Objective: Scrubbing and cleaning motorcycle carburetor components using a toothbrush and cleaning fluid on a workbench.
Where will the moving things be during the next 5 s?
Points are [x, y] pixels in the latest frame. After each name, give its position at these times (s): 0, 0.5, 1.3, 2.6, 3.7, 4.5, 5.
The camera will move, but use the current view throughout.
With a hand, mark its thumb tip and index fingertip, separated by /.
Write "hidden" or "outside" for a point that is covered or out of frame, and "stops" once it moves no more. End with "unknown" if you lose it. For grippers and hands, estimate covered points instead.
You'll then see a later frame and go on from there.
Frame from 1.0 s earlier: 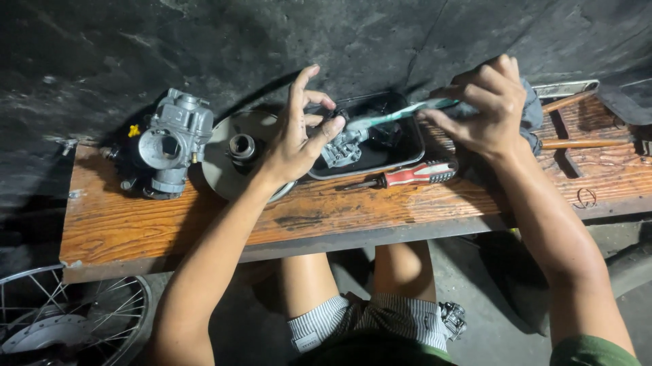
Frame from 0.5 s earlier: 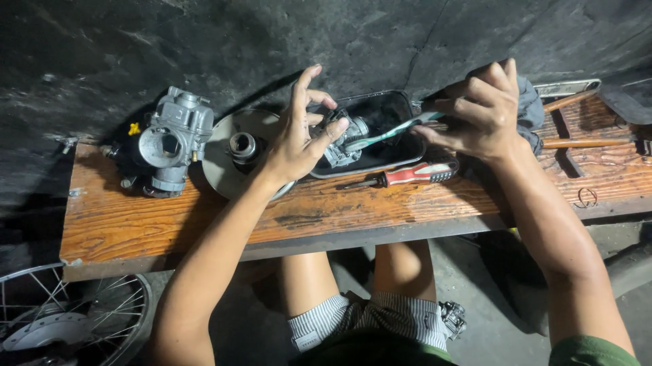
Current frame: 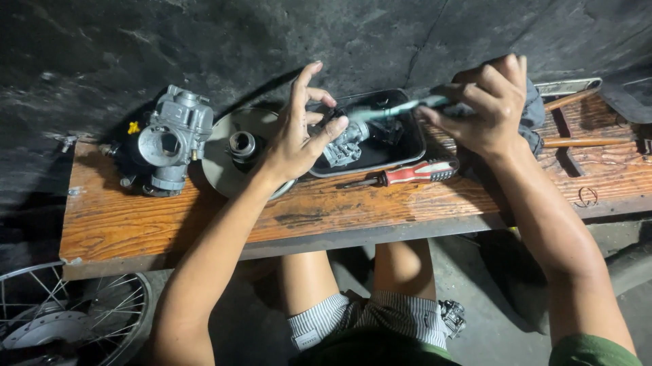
teal and white toothbrush: [397, 109] [393, 128] [397, 128] [399, 127] [403, 120] [399, 119] [386, 119]
left hand: [344, 121]/[319, 65] [344, 118]/[317, 64] [340, 115]/[311, 58] [350, 157]/[345, 94] [353, 164]/[329, 80] [349, 172]/[337, 78] [350, 174]/[340, 81]
right hand: [418, 110]/[467, 105] [413, 127]/[446, 110] [419, 128]/[443, 102] [417, 124]/[449, 107] [421, 115]/[458, 107] [418, 121]/[448, 104] [405, 119]/[438, 108]

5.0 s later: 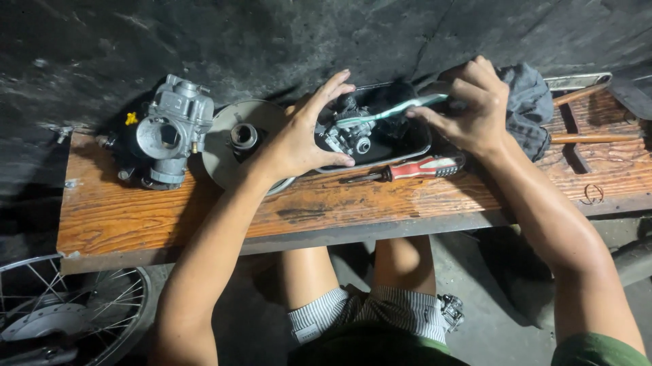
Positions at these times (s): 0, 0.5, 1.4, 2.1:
teal and white toothbrush: [390, 112] [401, 102] [401, 107] [400, 101]
right hand: [410, 112]/[444, 101] [425, 102]/[467, 102] [419, 111]/[464, 100] [420, 105]/[445, 82]

